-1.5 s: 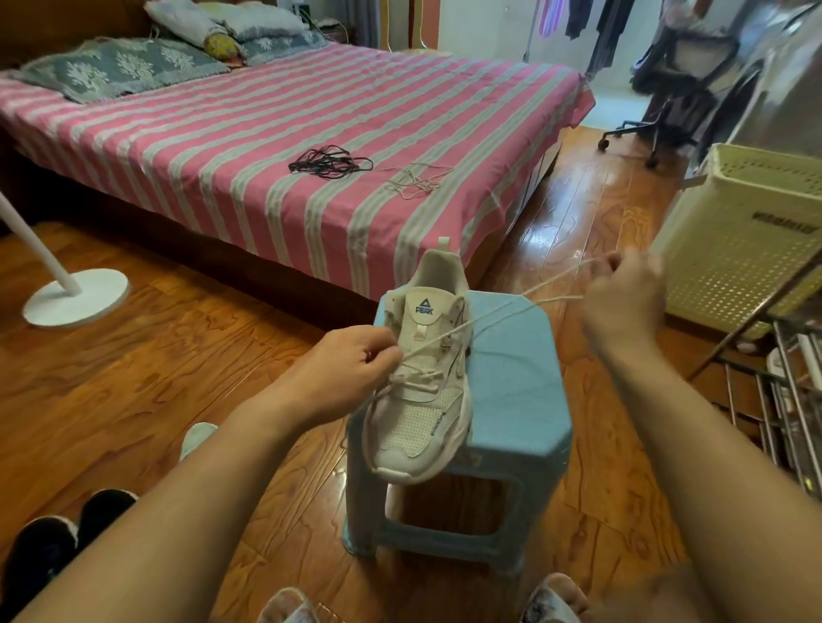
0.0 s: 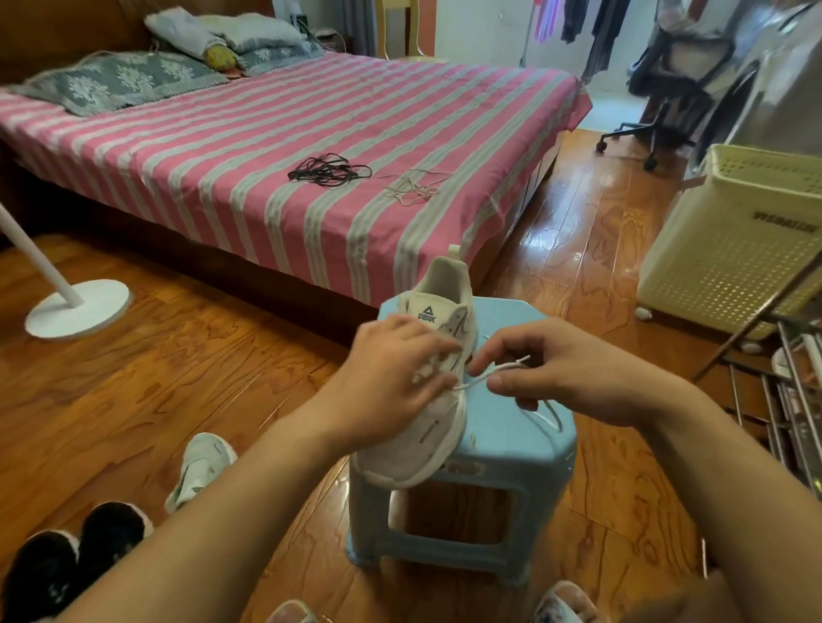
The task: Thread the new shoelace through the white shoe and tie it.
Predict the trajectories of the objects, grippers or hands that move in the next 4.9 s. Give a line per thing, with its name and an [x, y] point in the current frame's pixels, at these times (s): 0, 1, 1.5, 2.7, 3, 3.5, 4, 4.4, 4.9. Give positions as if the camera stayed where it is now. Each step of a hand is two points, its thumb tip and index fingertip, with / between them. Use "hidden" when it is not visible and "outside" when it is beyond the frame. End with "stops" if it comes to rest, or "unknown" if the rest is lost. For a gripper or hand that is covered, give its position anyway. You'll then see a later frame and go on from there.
white sneaker: [421, 375] [448, 375] [448, 370] [448, 370] [448, 370] [448, 370] [448, 370] [448, 370] [430, 381]
white shoelace: [469, 382] [463, 373] [493, 410] [461, 407] [409, 357] [474, 403] [480, 391] [473, 403] [439, 383]
left hand: [451, 372]/[457, 350] [459, 325]/[482, 340] [489, 386]/[499, 409] [456, 379]/[453, 379] [342, 333]/[350, 341] [466, 378]/[484, 342] [495, 403]/[506, 389] [478, 406]/[475, 362] [423, 348]/[431, 356]
right hand: [485, 382]/[473, 380] [469, 367]/[469, 354] [491, 350]/[481, 360] [440, 427]/[442, 418] [629, 319]/[610, 314] [530, 337]/[505, 339] [511, 357]/[480, 353] [474, 380]/[459, 401] [453, 362]/[450, 374]

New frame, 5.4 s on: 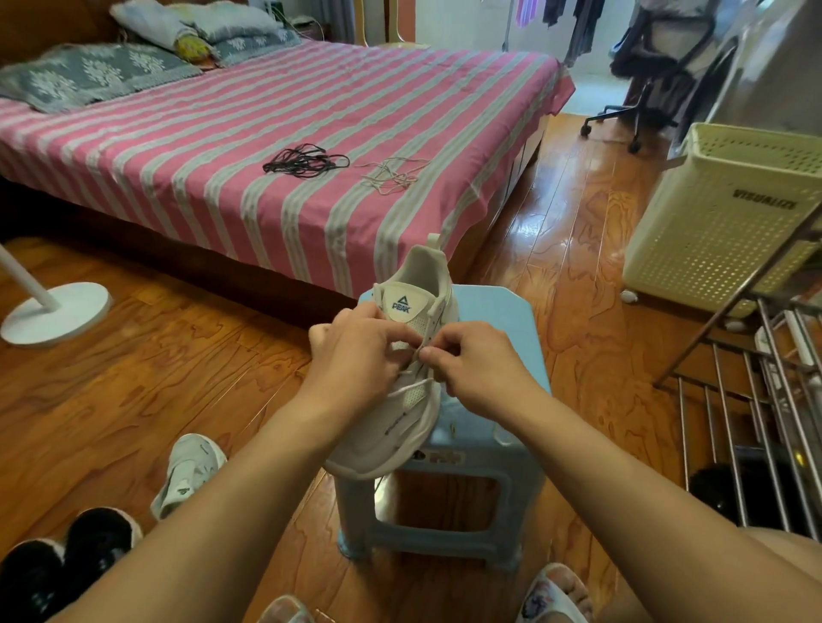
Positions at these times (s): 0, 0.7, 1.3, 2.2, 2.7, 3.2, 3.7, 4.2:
white sneaker: [401, 370] [383, 370] [409, 375] [418, 370] [410, 374] [411, 372] [414, 374] [435, 372]
white shoelace: [414, 370] [381, 361] [401, 359] [398, 361] [383, 368] [400, 367] [430, 356] [411, 356]
left hand: [422, 344]/[429, 338] [243, 326]/[227, 289] [287, 305]/[283, 305] [234, 313]/[235, 301] [222, 352]/[221, 321] [292, 360]/[301, 351] [431, 357]/[435, 345] [319, 273]/[346, 297]
right hand: [418, 347]/[425, 362] [438, 343]/[428, 332] [453, 337]/[442, 331] [470, 326]/[457, 323] [436, 372]/[429, 369] [446, 344]/[451, 343] [443, 341]/[433, 342] [454, 344]/[465, 362]

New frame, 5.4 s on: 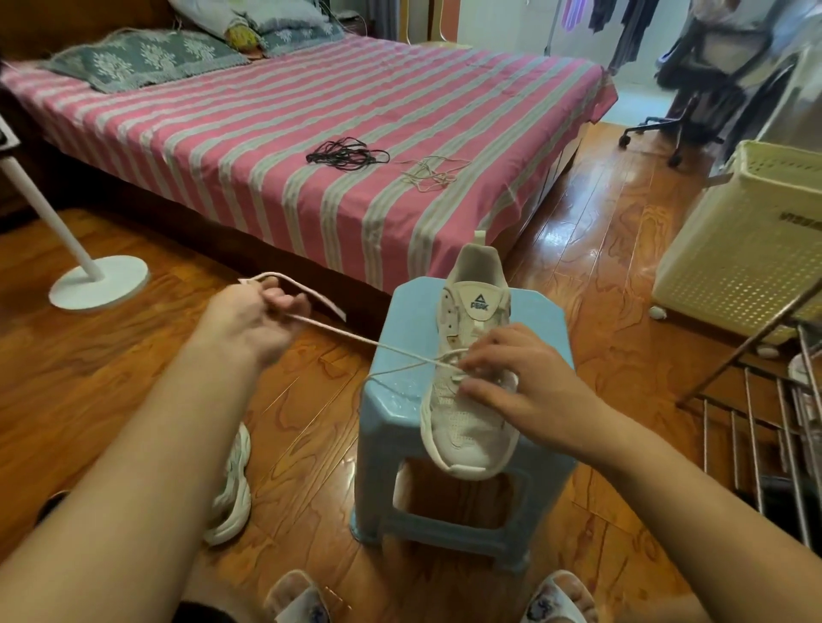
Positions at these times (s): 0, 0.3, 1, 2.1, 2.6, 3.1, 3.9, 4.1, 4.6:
white shoelace: [424, 360] [428, 358] [452, 360] [460, 365] [460, 365] [457, 353] [453, 331] [454, 337] [467, 332]
left hand: [259, 288]/[275, 283] [203, 310]/[221, 307] [436, 323]/[442, 344] [437, 339]/[436, 342] [449, 336]/[446, 341] [427, 344]/[441, 336] [348, 93]/[343, 72] [344, 139]/[352, 102] [450, 292]/[462, 298]
right hand: [459, 380]/[456, 370] [501, 334]/[472, 314] [474, 340]/[466, 333] [457, 338]/[451, 323] [453, 339]/[447, 326] [503, 302]/[496, 307] [499, 306]/[493, 311] [497, 309]/[491, 313] [629, 239]/[622, 231]

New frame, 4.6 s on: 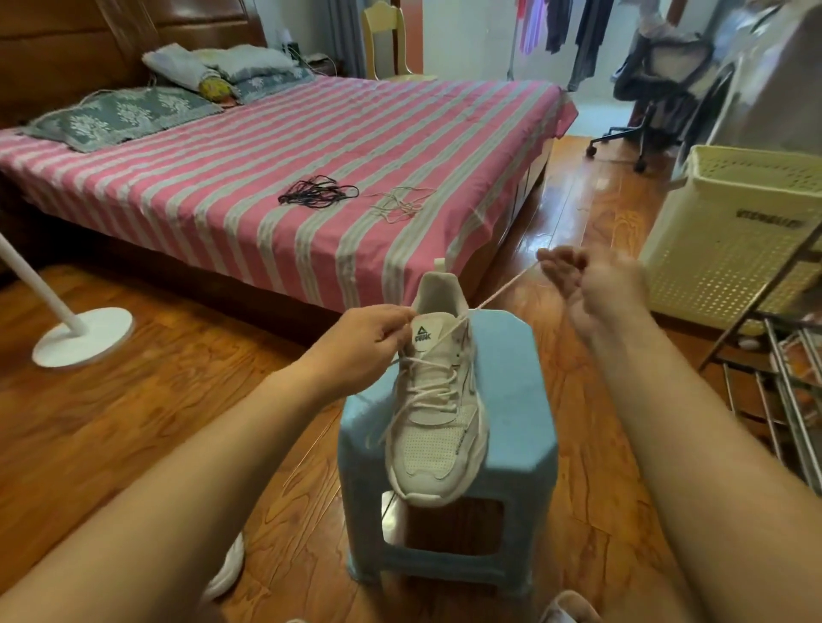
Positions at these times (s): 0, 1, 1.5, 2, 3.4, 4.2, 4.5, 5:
white shoelace: [437, 360] [449, 360] [466, 360] [467, 387] [450, 396] [453, 392] [440, 390] [447, 389]
left hand: [410, 325]/[424, 329] [415, 332]/[427, 308] [460, 379]/[478, 350] [436, 414]/[441, 427] [448, 348]/[475, 343] [471, 353]/[477, 351] [431, 331]/[430, 332] [432, 341]/[428, 342]
right hand: [577, 258]/[571, 251] [515, 314]/[505, 303] [474, 308]/[465, 312] [590, 309]/[567, 328] [495, 354]/[491, 363] [473, 346]/[477, 337] [457, 350]/[458, 344] [460, 352]/[466, 349]

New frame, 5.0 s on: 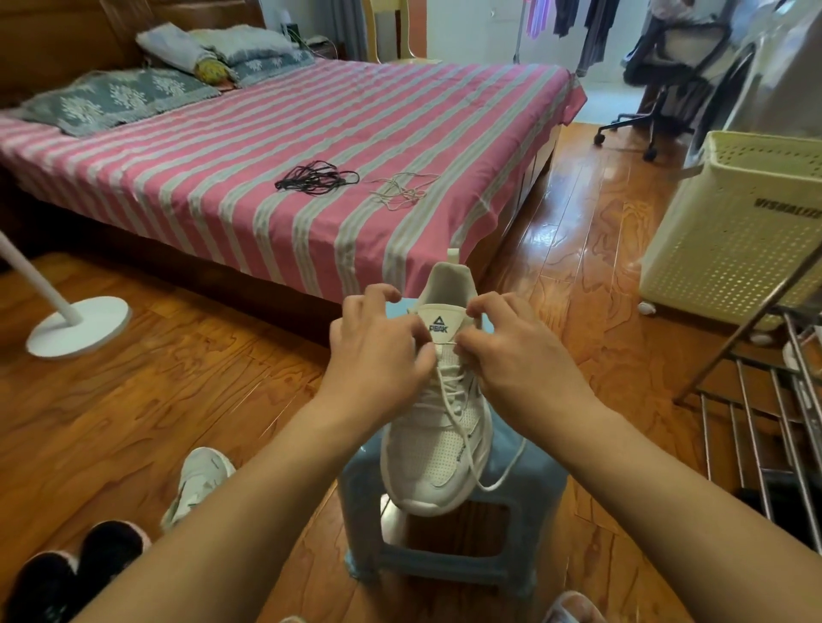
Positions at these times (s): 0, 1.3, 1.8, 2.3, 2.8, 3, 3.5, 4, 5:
white sneaker: [438, 390] [436, 389] [434, 389] [435, 390] [419, 382] [426, 385] [449, 387] [456, 384] [490, 386]
white shoelace: [451, 388] [443, 385] [441, 385] [430, 369] [408, 366] [421, 373] [436, 367] [427, 352] [472, 379]
left hand: [435, 336]/[431, 337] [431, 351]/[439, 339] [415, 324]/[414, 331] [369, 342]/[377, 300] [329, 350]/[317, 335] [396, 376]/[393, 367] [384, 371]/[379, 349] [222, 351]/[228, 341] [488, 393]/[467, 401]
right hand: [466, 348]/[472, 345] [452, 355]/[459, 354] [444, 354]/[455, 345] [482, 339]/[456, 334] [485, 355]/[454, 334] [482, 341]/[460, 334] [494, 333]/[473, 333] [515, 329]/[490, 332] [508, 332]/[495, 342]

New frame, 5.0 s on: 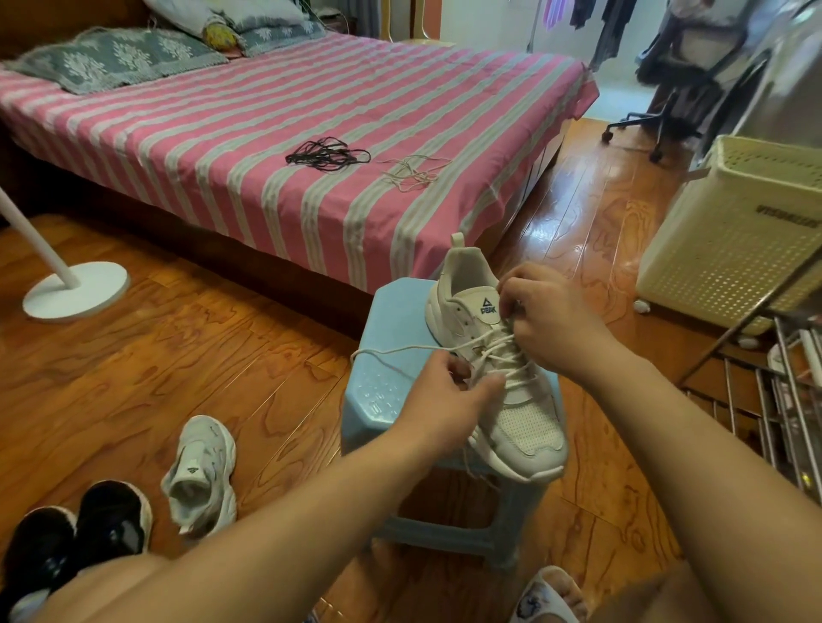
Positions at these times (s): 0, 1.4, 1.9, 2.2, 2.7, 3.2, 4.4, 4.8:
white sneaker: [497, 364] [473, 374] [471, 376] [468, 376] [467, 375] [470, 378] stops
white shoelace: [482, 356] [456, 363] [453, 361] [454, 358] [454, 359] [457, 359] [471, 364] [472, 367]
left hand: [496, 370]/[475, 376] [431, 367]/[445, 370] [427, 340]/[430, 349] [433, 334]/[434, 348] [431, 326]/[426, 339] [443, 332]/[437, 338] [464, 329]/[461, 332] [468, 333]/[465, 332]
right hand: [517, 314]/[505, 323] [489, 318]/[480, 318] [456, 319]/[461, 318] [463, 315]/[450, 316] [450, 333]/[445, 336] [459, 332]/[464, 340] [489, 335]/[488, 315] [491, 338]/[492, 340]

